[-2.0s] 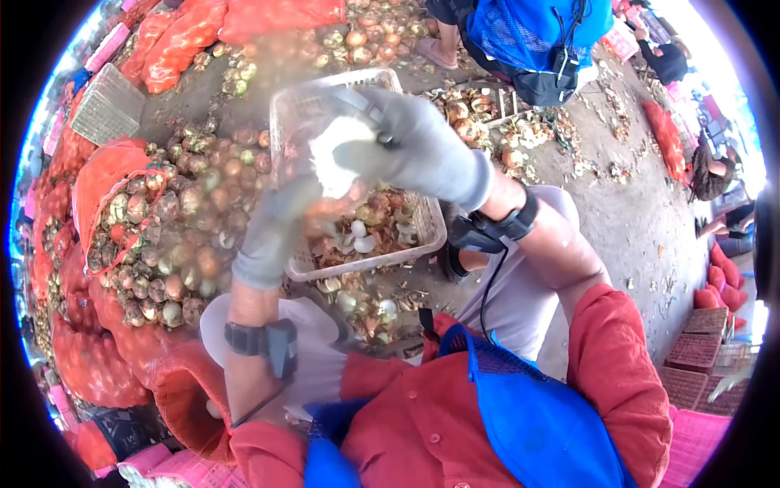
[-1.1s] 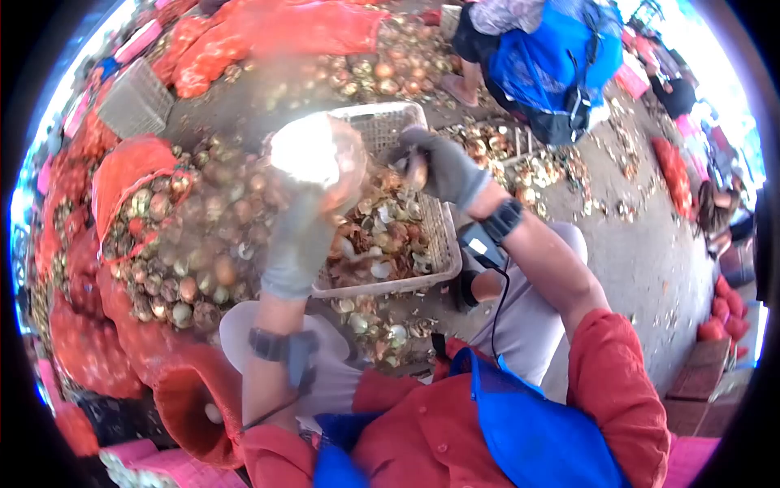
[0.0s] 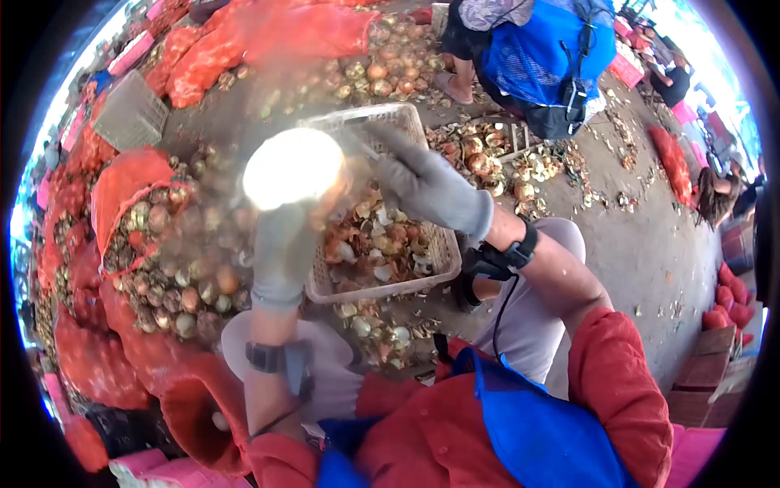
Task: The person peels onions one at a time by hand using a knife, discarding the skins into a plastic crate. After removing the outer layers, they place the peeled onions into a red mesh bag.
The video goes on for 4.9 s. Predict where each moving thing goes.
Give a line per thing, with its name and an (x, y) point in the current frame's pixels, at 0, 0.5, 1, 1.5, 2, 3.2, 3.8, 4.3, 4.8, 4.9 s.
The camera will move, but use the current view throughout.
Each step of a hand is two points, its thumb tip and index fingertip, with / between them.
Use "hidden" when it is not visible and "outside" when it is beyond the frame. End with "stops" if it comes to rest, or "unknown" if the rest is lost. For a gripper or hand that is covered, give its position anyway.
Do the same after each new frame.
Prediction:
large onion: (295, 170) (320, 166) (300, 175) (323, 192) (302, 195) (283, 169) (311, 181) (320, 172) (277, 162) (270, 163)
curved peeling knife: (375, 154) (375, 140) (363, 184) (378, 176) (374, 178) (388, 53) (338, 184) (356, 143) (441, 53) (516, 28)
left hand: (310, 207)/(298, 172) (345, 195)/(335, 163) (291, 194)/(308, 158) (323, 209)/(317, 153) (302, 209)/(301, 163) (318, 189)/(281, 152) (330, 193)/(283, 154) (335, 205)/(272, 147) (290, 191)/(267, 154) (293, 197)/(279, 162)
right hand: (375, 175)/(357, 140) (352, 173)/(349, 132) (374, 194)/(360, 172) (378, 174)/(374, 158) (374, 187)/(383, 181) (388, 104)/(369, 64) (358, 206)/(336, 140) (366, 152)/(335, 135) (464, 46)/(455, 85) (512, 31)/(501, 62)

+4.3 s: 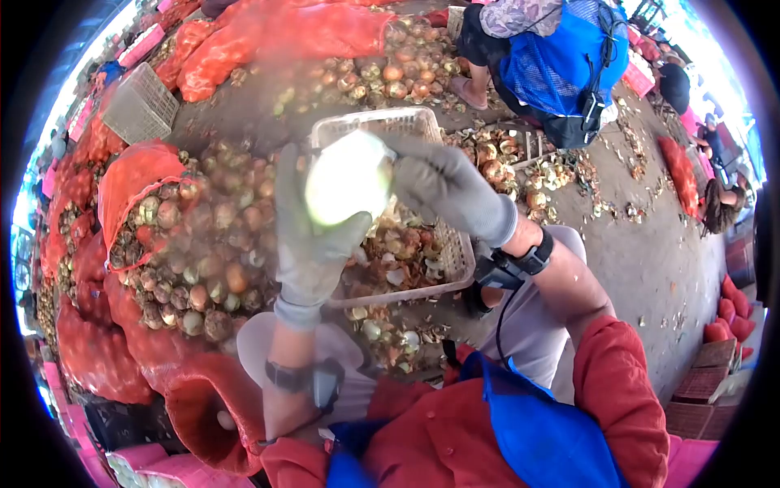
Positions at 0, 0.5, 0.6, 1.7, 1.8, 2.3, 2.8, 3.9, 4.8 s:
large onion: (349, 179) (303, 167) (295, 167) (320, 174) (324, 174) (297, 169) (294, 175) (305, 186) (286, 164)
curved peeling knife: (392, 154) (479, 66) (553, 47) (382, 127) (399, 110) (406, 106) (342, 133) (352, 125) (379, 130)
left hand: (364, 214)/(298, 150) (317, 198)/(293, 157) (319, 203)/(303, 166) (318, 188)/(315, 158) (318, 194)/(314, 159) (294, 179)/(309, 155) (276, 188)/(302, 151) (351, 196)/(295, 149) (258, 199)/(286, 159)
right hand: (404, 165)/(370, 143) (503, 61)/(493, 101) (548, 49)/(537, 80) (365, 153)/(378, 137) (380, 130)/(391, 125) (398, 126)/(401, 105) (352, 147)/(336, 108) (370, 155)/(351, 111) (377, 142)/(373, 125)

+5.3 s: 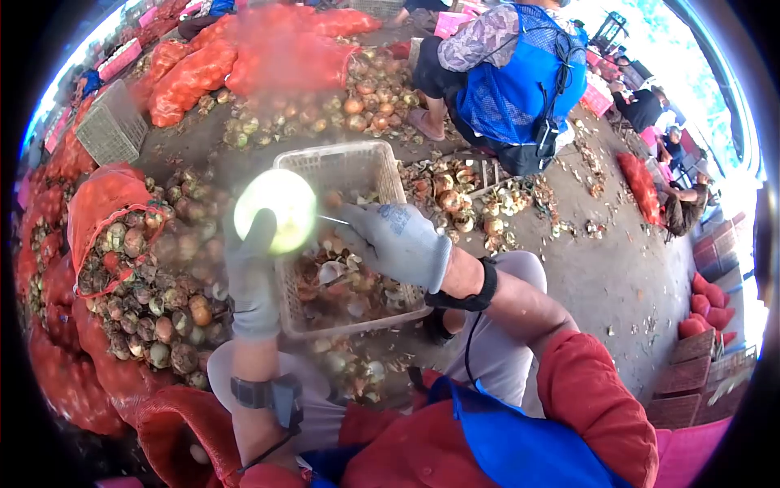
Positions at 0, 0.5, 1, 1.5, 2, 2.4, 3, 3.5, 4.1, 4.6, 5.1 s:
large onion: (275, 211) (275, 218) (294, 228) (299, 220) (295, 220) (291, 219) (302, 236) (302, 230) (302, 228) (307, 228) (326, 238)
curved peeling knife: (339, 222) (351, 216) (353, 239) (369, 222) (362, 237) (366, 227) (338, 250) (343, 244) (349, 238) (351, 232) (374, 221)
left hand: (269, 216)/(255, 193) (275, 226)/(253, 190) (278, 227)/(273, 198) (284, 225)/(278, 198) (280, 226)/(275, 201) (269, 217)/(282, 199) (337, 259)/(305, 213) (327, 239)/(291, 203) (321, 240)/(291, 196) (328, 247)/(291, 198) (308, 220)/(330, 203)
right hand: (346, 232)/(335, 203) (370, 234)/(349, 225) (358, 233)/(358, 265) (368, 237)/(370, 239) (361, 239)/(364, 280) (368, 238)/(361, 219) (354, 276)/(353, 259) (356, 270)/(346, 252) (347, 257)/(339, 243) (352, 238)/(340, 220) (380, 241)/(351, 229)

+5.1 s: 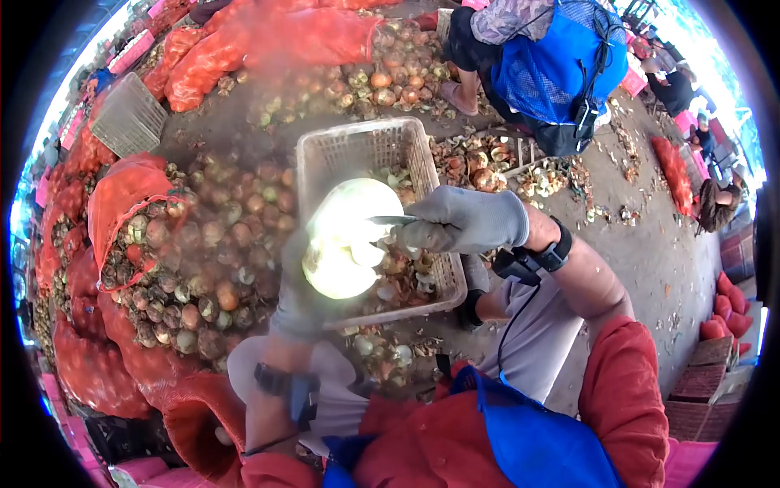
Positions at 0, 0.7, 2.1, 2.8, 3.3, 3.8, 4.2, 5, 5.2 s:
large onion: (351, 237) (310, 218) (324, 199) (337, 213) (320, 208) (357, 241) (350, 235) (370, 268) (355, 254)
curved peeling knife: (405, 221) (425, 175) (402, 207) (380, 228) (390, 212) (408, 261) (404, 265) hidden hidden
left hand: (330, 219)/(355, 197) (331, 221)/(304, 186) (342, 203)/(320, 170) (329, 224)/(313, 183) (325, 233)/(291, 188) (315, 243)/(331, 198) (295, 235)/(322, 201) (308, 239)/(357, 229) (307, 235)/(349, 213)
right hand: (412, 243)/(378, 229) (430, 183)/(437, 171) (406, 219)/(388, 196) (391, 242)/(378, 219) (394, 237)/(377, 227) (395, 265)/(389, 284) (398, 295)/(411, 316) (405, 293)/(413, 322) (394, 277)/(396, 305)

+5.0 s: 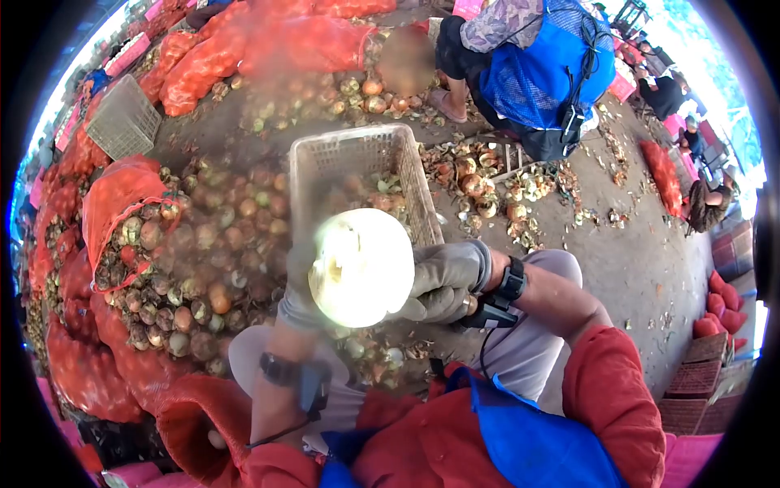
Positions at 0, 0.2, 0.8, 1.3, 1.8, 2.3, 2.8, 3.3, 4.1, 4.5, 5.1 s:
large onion: (361, 267) (346, 251) (235, 183) (156, 428) hidden hidden hidden hidden hidden hidden hidden
curved peeling knife: hidden hidden hidden (363, 188) (357, 203) (335, 213) (379, 161) (363, 202) (349, 241) (336, 260) (372, 174)
brown-skinned onion: hidden hidden hidden hidden (278, 342) (265, 303) (244, 198) (292, 207) (318, 221) (288, 205) (308, 184)
left hand: (301, 237)/(349, 229) (301, 231)/(341, 212) (197, 200)/(246, 157) (151, 376)/(145, 363) (259, 335)/(258, 330) (287, 317)/(284, 311) (266, 211)/(259, 185) (331, 214)/(284, 177) (331, 224)/(313, 193) (297, 200)/(262, 170) (301, 203)/(273, 166)
right hand: (393, 284)/(401, 312) (383, 269)/(385, 297) (394, 196)/(390, 185) (386, 211)/(380, 211) (354, 213)/(362, 228) (339, 233)/(328, 225) (372, 177)/(372, 160) (362, 216)/(357, 233) (340, 258)/(340, 258) (337, 244)/(336, 268) (346, 194)/(335, 204)

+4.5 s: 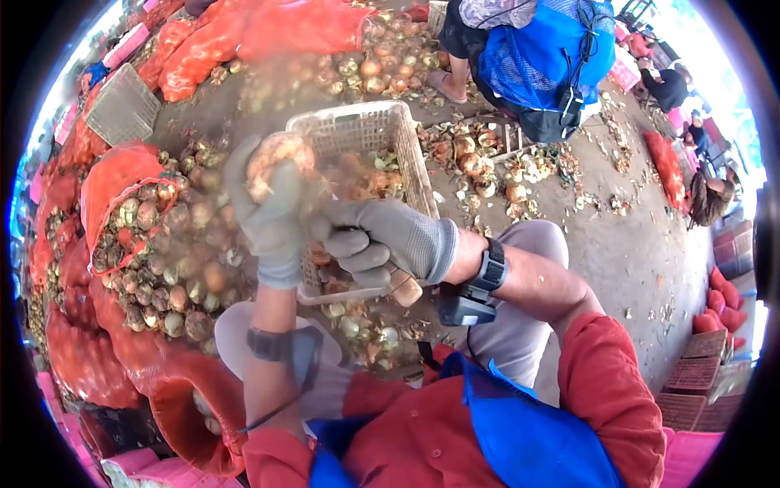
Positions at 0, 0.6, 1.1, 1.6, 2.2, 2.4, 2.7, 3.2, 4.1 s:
curved peeling knife: (327, 223) (364, 139) (376, 141) (375, 181) (354, 206) (368, 194) (360, 200) (368, 196) (381, 160)
brown-skinned onion: (282, 170) (302, 150) (288, 172) (294, 182) (317, 197) (321, 209) (317, 213) (274, 205) (284, 191)
left hand: (290, 164)/(258, 136) (295, 169)/(268, 134) (313, 182)/(274, 141) (304, 191)/(305, 173) (331, 208)/(328, 168) (327, 220)/(328, 174) (329, 228)/(328, 179) (283, 224)/(276, 179) (282, 199)/(284, 171)
right hand: (329, 207)/(327, 230) (338, 158)/(328, 168) (345, 167)/(361, 178) (368, 175)/(364, 187) (371, 205)/(361, 183) (373, 193)/(365, 173) (363, 199)/(357, 181) (371, 205)/(372, 212) (352, 198)/(338, 186)

